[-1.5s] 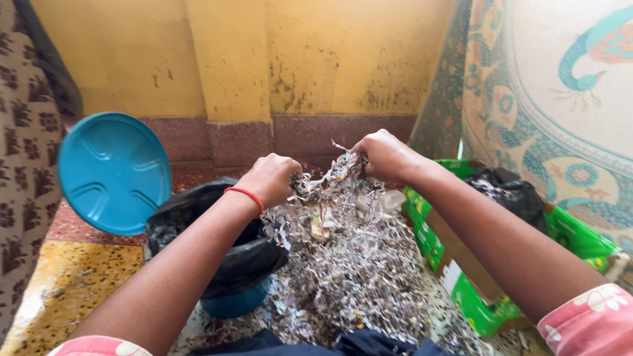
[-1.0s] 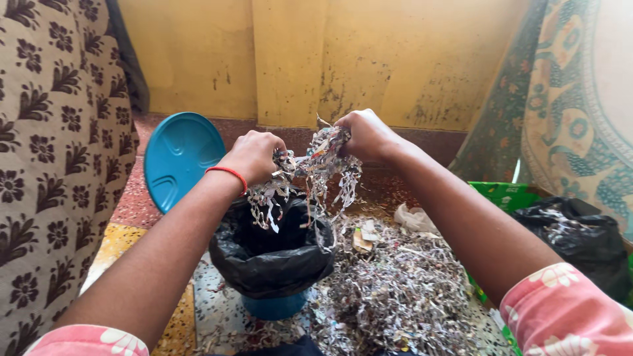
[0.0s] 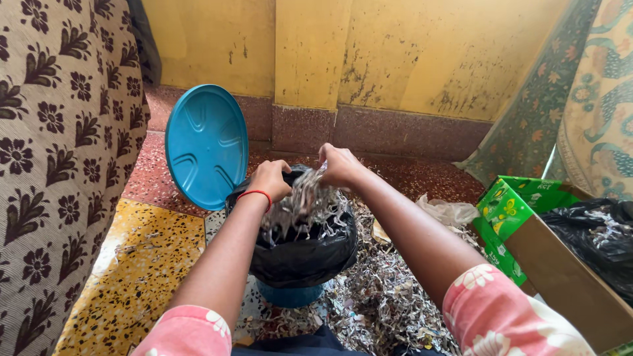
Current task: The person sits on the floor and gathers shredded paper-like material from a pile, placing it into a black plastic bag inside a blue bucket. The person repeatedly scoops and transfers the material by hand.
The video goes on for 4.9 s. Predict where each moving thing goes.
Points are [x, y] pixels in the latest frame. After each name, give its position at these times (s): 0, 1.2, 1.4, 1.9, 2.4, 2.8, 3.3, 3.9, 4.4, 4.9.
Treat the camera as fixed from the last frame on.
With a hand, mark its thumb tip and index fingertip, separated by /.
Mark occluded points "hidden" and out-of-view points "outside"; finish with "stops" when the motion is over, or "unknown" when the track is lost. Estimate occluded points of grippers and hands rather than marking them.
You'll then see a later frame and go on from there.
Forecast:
clump of shredded paper: [309, 198] [305, 234] [305, 240] stops
left hand: [288, 189]/[288, 172] [374, 221]/[370, 178] [415, 242]/[411, 202] [405, 282]/[406, 251] [397, 302]/[405, 266] [413, 286]/[407, 257] [401, 290]/[401, 276] [408, 285]/[406, 276] [394, 303]/[401, 269] [383, 285]/[383, 286]
right hand: [322, 185]/[324, 161] [385, 231]/[393, 184] [426, 245]/[436, 201] [421, 293]/[431, 261] [430, 289]/[424, 284] [442, 283]/[437, 278] [429, 311]/[426, 282] [443, 299]/[437, 289] [446, 308]/[436, 280] [444, 303]/[432, 287]

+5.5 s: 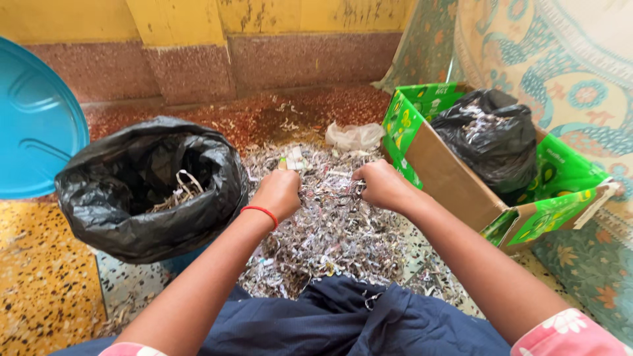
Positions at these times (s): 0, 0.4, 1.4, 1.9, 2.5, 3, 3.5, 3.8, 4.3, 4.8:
clump of shredded paper: [326, 193] [334, 167] [248, 117] [126, 78] [177, 200] stops
left hand: [289, 192]/[291, 194] [285, 168]/[288, 167] [179, 109]/[193, 105] [38, 80]/[53, 68] [122, 134]/[107, 109] [135, 149]/[105, 101] [142, 151]/[121, 98] [181, 152]/[164, 99] [293, 182]/[285, 140] [307, 217]/[307, 190]
right hand: [370, 191]/[353, 178] [366, 166]/[363, 153] [290, 105]/[290, 99] [146, 56]/[146, 43] [136, 115]/[140, 88] [138, 149]/[129, 96] [171, 152]/[168, 93] [213, 155]/[212, 97] [331, 177]/[336, 134] [325, 207]/[325, 190]

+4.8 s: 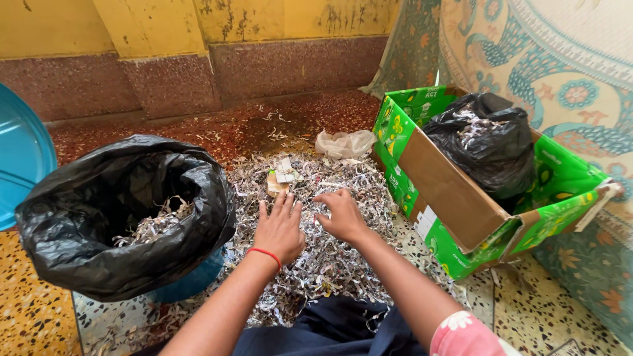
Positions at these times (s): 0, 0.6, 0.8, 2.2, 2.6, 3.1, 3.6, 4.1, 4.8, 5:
clump of shredded paper: hidden hidden hidden hidden [313, 233] [320, 223] [312, 219] [312, 242] [326, 215] [327, 194]
left hand: [298, 231]/[297, 202] [306, 231]/[299, 205] [310, 224]/[303, 203] [304, 213]/[306, 205] [303, 242]/[303, 219] [296, 221]/[298, 221] [286, 210]/[287, 204] [289, 250]/[296, 237] [287, 212]/[300, 204] [285, 194]/[296, 181]
right hand: [316, 218]/[315, 200] [313, 224]/[311, 208] [312, 223]/[310, 218] [321, 215]/[318, 217] [325, 251]/[318, 222] [350, 219]/[338, 210] [349, 215]/[337, 209] [345, 244]/[328, 227] [362, 219]/[349, 204] [361, 197]/[355, 179]

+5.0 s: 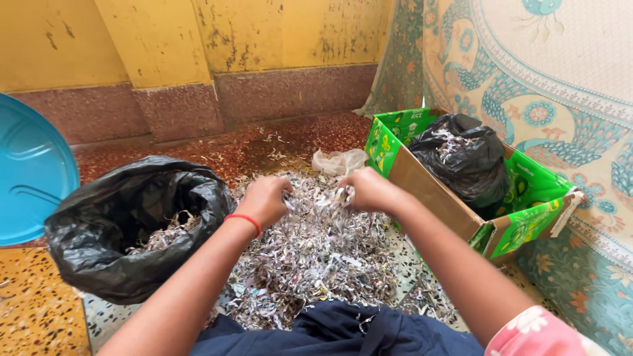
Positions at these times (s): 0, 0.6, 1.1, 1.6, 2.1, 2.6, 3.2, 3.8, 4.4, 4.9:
clump of shredded paper: [318, 206] [303, 182] [270, 176] [184, 155] [125, 165] [154, 229] stops
left hand: [280, 204]/[290, 193] [251, 178]/[269, 166] [210, 177]/[231, 163] [116, 154]/[141, 141] [72, 168]/[83, 149] [113, 185]/[90, 153] [122, 186]/[93, 147] [167, 186]/[140, 141] [276, 211]/[262, 172] [308, 247]/[297, 212]
right hand: [347, 207]/[342, 191] [337, 181]/[331, 166] [307, 173]/[303, 148] [205, 144]/[202, 131] [125, 166]/[120, 136] [129, 178]/[121, 146] [124, 187]/[125, 133] [176, 198]/[179, 139] [292, 214]/[293, 168] [318, 263]/[318, 221]

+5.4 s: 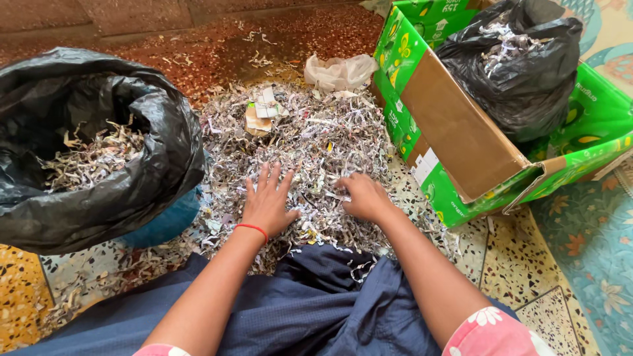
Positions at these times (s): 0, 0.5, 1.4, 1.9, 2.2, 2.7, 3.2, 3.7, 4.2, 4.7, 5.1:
left hand: [298, 215]/[289, 170] [325, 196]/[327, 170] [319, 189]/[317, 185] [317, 185]/[314, 184] [312, 183]/[310, 181] [312, 182]/[311, 181] [316, 184]/[314, 186] [317, 182]/[315, 183] [295, 181]/[292, 182] [294, 186]/[291, 171] [302, 192]/[301, 180]
right hand: [346, 205]/[339, 188] [337, 196]/[333, 187] [338, 189]/[332, 180] [339, 186]/[336, 178] [347, 183]/[341, 168] [330, 190]/[327, 183] [328, 189]/[323, 182] [326, 182]/[323, 178] [352, 174]/[348, 171] [315, 210]/[315, 207] [318, 204]/[319, 194]

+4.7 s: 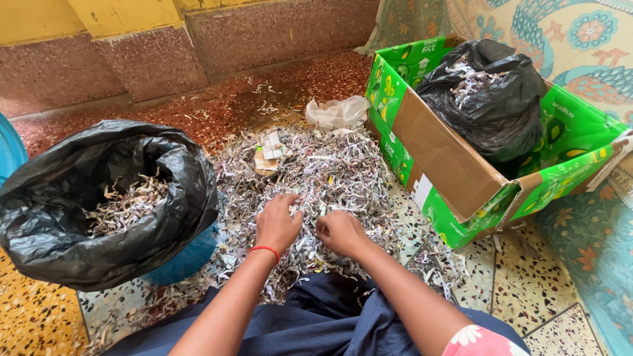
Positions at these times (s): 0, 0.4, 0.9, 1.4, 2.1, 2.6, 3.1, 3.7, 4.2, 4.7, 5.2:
small white paper strip: hidden hidden [313, 213] [315, 212] [312, 210] [319, 204] [334, 196] [335, 204] [338, 205] [344, 229] hidden
small bunch of loose paper shreds: hidden hidden hidden [436, 257] [436, 257] [436, 257] [436, 257] [436, 257] [430, 258] [425, 258] [382, 218]
left hand: [299, 212]/[295, 199] [306, 217]/[305, 206] [308, 221]/[307, 209] [309, 219]/[307, 214] [308, 210]/[304, 210] [316, 200]/[317, 204] [329, 194]/[328, 197] [331, 206]/[330, 207] [322, 219]/[320, 209] [311, 231]/[307, 217] [339, 240]/[327, 218]
right hand: [320, 233]/[320, 231] [322, 228]/[322, 218] [317, 217]/[320, 215] [325, 207]/[326, 202] [317, 209]/[320, 209] [322, 198]/[322, 201] [337, 189]/[336, 192] [348, 200]/[348, 201] [355, 206]/[352, 200] [431, 254]/[438, 250] [394, 213]/[396, 213]

